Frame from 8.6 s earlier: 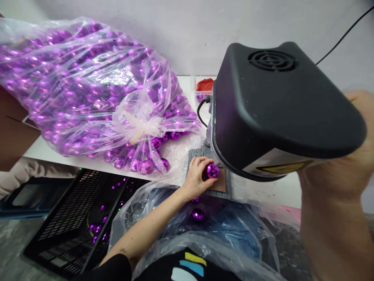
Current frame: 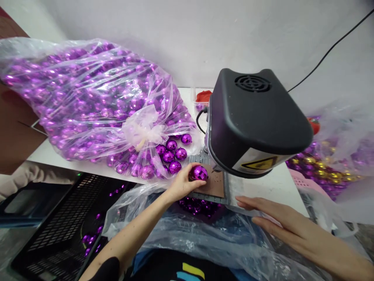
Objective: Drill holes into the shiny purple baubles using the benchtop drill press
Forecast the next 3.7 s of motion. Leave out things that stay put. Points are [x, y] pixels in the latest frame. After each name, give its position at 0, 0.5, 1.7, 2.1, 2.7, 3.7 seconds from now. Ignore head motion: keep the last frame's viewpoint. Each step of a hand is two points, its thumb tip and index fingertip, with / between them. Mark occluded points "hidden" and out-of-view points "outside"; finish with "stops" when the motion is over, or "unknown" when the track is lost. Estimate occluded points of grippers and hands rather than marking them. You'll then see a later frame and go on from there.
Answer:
shiny purple bauble: [199, 174] [210, 175] stops
red drill press feed handle: [314, 126] [314, 126] hidden hidden [285, 217] hidden
left hand: [206, 181]/[202, 165] [213, 182]/[213, 169] [216, 183]/[214, 168] stops

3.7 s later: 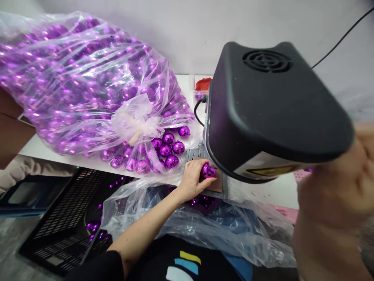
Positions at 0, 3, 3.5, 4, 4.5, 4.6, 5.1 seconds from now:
shiny purple bauble: [171, 162] [209, 171] stops
red drill press feed handle: hidden hidden [339, 121] [316, 206] [288, 212] [282, 211] [274, 206]
right hand: [345, 145]/[308, 146] [282, 208]/[265, 183] [305, 111]/[293, 113] [277, 189]/[279, 182] [264, 192]/[263, 185] [264, 192]/[263, 187] [254, 192]/[252, 188]

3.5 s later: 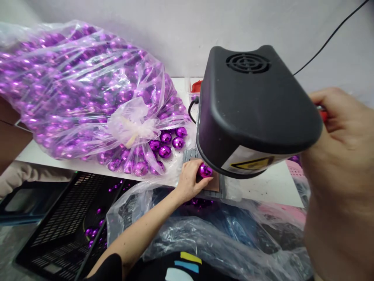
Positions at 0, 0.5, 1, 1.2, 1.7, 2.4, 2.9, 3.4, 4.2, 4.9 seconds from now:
shiny purple bauble: [178, 143] [178, 143] [178, 143] [178, 143] [178, 143] [178, 143] [178, 143] [183, 157] [201, 169] [205, 170]
red drill press feed handle: [323, 116] [299, 196] [278, 204] [274, 204] [266, 202] [316, 118] [322, 111] [320, 117] [317, 116] [324, 115]
left hand: [210, 177]/[207, 166] [212, 177]/[207, 163] [211, 179]/[207, 163] [211, 179]/[206, 163] [210, 177]/[207, 165] [211, 181]/[205, 165] [190, 173]/[193, 159] [187, 161]/[185, 149] [207, 176]/[203, 162] [211, 178]/[208, 166]
right hand: [286, 108]/[278, 110] [267, 184]/[269, 177] [256, 188]/[255, 181] [256, 188]/[255, 183] [248, 189]/[246, 185] [287, 109]/[283, 117] [285, 112]/[279, 113] [280, 106]/[278, 116] [281, 103]/[281, 115] [287, 107]/[281, 115]

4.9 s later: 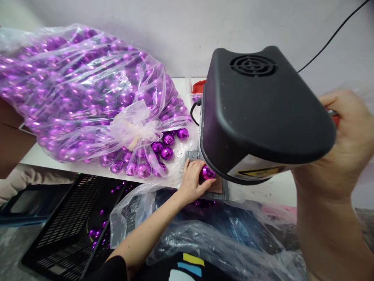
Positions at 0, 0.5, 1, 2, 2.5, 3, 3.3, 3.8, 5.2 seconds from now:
shiny purple bauble: [183, 134] [183, 134] [183, 134] [183, 134] [183, 134] [182, 134] [184, 153] [197, 167] [207, 173]
red drill press feed handle: [334, 118] [305, 201] [282, 209] hidden hidden [334, 117] [332, 120] [333, 120] [338, 118]
left hand: [214, 180]/[211, 167] [215, 180]/[212, 170] [215, 180]/[213, 169] [216, 181]/[210, 165] [189, 224]/[203, 203] [187, 135]/[188, 132] [185, 151]/[187, 147] [202, 171]/[199, 159] [216, 183]/[211, 167]
right hand: [294, 110]/[287, 117] [274, 189]/[274, 186] [262, 198]/[260, 193] unknown

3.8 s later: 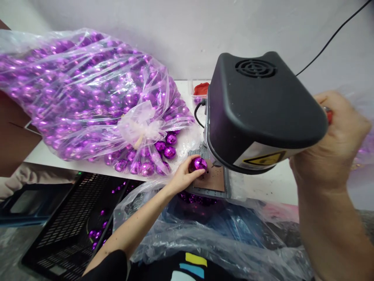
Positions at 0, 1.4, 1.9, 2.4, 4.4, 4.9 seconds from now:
shiny purple bauble: [199, 165] [210, 171] [208, 172] [208, 172] hidden hidden
shiny purple bauble: [169, 152] [169, 152] [169, 152] [169, 152] [171, 154] [188, 168]
red drill press feed handle: [328, 116] [332, 114] [303, 165] [283, 201] [328, 117] [325, 117]
left hand: [205, 169]/[201, 157] [218, 180]/[213, 165] [219, 179]/[214, 167] [218, 180]/[213, 166] [175, 157]/[173, 150] [184, 160]/[191, 157]
right hand: [291, 103]/[287, 116] [298, 109]/[287, 116] unknown

